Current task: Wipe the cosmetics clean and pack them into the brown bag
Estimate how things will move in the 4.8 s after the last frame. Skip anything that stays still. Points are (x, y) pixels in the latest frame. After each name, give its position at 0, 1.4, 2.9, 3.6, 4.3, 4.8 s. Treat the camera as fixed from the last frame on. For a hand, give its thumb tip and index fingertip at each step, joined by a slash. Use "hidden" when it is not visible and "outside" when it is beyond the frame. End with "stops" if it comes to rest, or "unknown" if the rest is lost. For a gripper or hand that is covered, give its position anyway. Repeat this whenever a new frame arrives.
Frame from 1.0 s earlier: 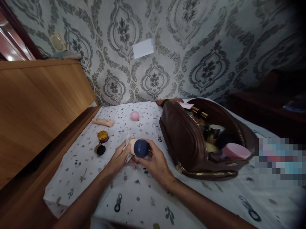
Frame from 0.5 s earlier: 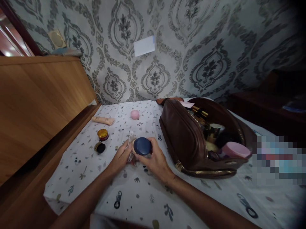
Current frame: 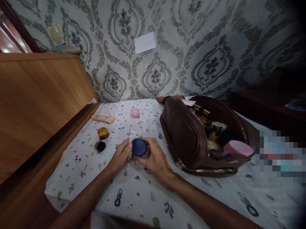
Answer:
peach bottle with dark blue cap: (139, 148) (134, 149) (137, 144) (139, 144) (140, 148) (133, 146)
crumpled white wipe: hidden (126, 140) (127, 145) (130, 145) (137, 150) (126, 147)
right hand: (137, 154)/(139, 141) (138, 159)/(136, 142) (138, 148)/(139, 137) (140, 144)/(139, 140) (139, 151)/(140, 146) (138, 147)/(137, 140)

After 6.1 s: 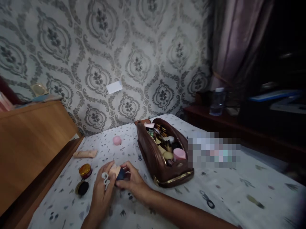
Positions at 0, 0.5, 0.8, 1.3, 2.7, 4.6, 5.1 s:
peach bottle with dark blue cap: (118, 172) (129, 164) (171, 130) (174, 122) (159, 127) (154, 128) (150, 130)
crumpled white wipe: (106, 179) (131, 143) (144, 124) (153, 127) (150, 124) hidden hidden
right hand: (115, 184)/(121, 170) (132, 179)/(125, 153) (172, 138)/(172, 122) (175, 126)/(174, 114) (161, 129)/(154, 124) (154, 130)/(147, 126) (154, 133)/(145, 127)

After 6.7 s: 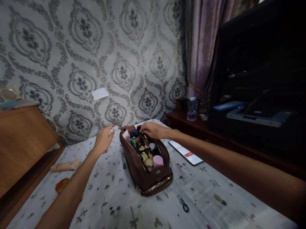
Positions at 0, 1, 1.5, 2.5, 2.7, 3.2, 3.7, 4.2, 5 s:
crumpled white wipe: (113, 130) (97, 174) (99, 176) (103, 179) (102, 178) (95, 192) (93, 191) (87, 183) (93, 181)
small container with rounded pink cap: (104, 149) (104, 149) (106, 159) (113, 185) (115, 183) (115, 187) (111, 185) (110, 186) (112, 183)
left hand: (113, 130)/(115, 127) (94, 179)/(98, 173) (103, 151)/(102, 142) (105, 179)/(103, 173) (102, 178)/(103, 172) (92, 177)/(97, 178) (96, 199)/(100, 176) (86, 182)/(94, 175) (93, 177)/(98, 181)
right hand: (144, 131)/(139, 133) (99, 163)/(91, 162) (103, 196)/(98, 194) (101, 196)/(102, 179) (100, 195)/(103, 173) (101, 198)/(98, 181) (101, 196)/(99, 181) (99, 198)/(99, 184) (99, 194)/(100, 180)

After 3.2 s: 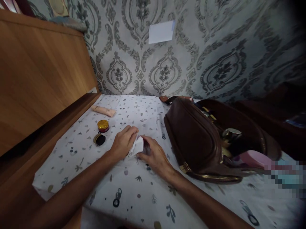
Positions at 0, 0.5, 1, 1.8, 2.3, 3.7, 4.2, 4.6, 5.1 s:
crumpled white wipe: (137, 146) (135, 145) (129, 135) (136, 136) (138, 140) (136, 137) stops
small container with rounded pink cap: (144, 148) (143, 144) (138, 144) (143, 143) (144, 146) (144, 146) stops
left hand: (136, 133)/(138, 135) (138, 153)/(142, 134) (129, 134)/(136, 130) (137, 132)/(139, 138) (142, 138)/(141, 138) (139, 135)/(142, 134) (140, 136)/(137, 140) (140, 135)/(134, 141) (140, 136)/(138, 140)

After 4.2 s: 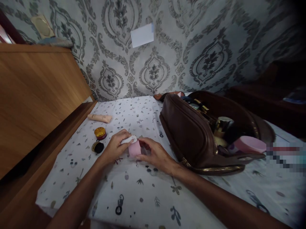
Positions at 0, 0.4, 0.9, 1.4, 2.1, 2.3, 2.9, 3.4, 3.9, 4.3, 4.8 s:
right hand: (136, 157)/(135, 141) (134, 159)/(134, 142) (137, 160)/(135, 141) (134, 157)/(136, 150) (133, 160)/(135, 148) (134, 156)/(135, 146) (136, 152)/(140, 151) (137, 159)/(136, 146) (135, 163)/(136, 142) (135, 158)/(138, 146) (138, 158)/(136, 144)

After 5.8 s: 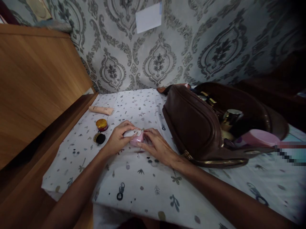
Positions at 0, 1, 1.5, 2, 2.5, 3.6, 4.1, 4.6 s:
small container with rounded pink cap: (138, 139) (140, 138) (146, 129) (145, 125) (144, 128) (144, 128) (146, 127) (145, 130)
left hand: (137, 133)/(141, 131) (138, 134)/(142, 131) (139, 134)/(144, 130) (136, 132)/(142, 128) (133, 129)/(135, 127) (137, 127)/(135, 132) (138, 132)/(138, 131) (133, 126)/(133, 127)
right hand: (138, 144)/(139, 138) (140, 145)/(140, 132) (142, 135)/(144, 129) (150, 124)/(145, 130) (149, 128)/(143, 132) (146, 130)/(145, 123) (145, 130)/(146, 124) (140, 138)/(146, 124)

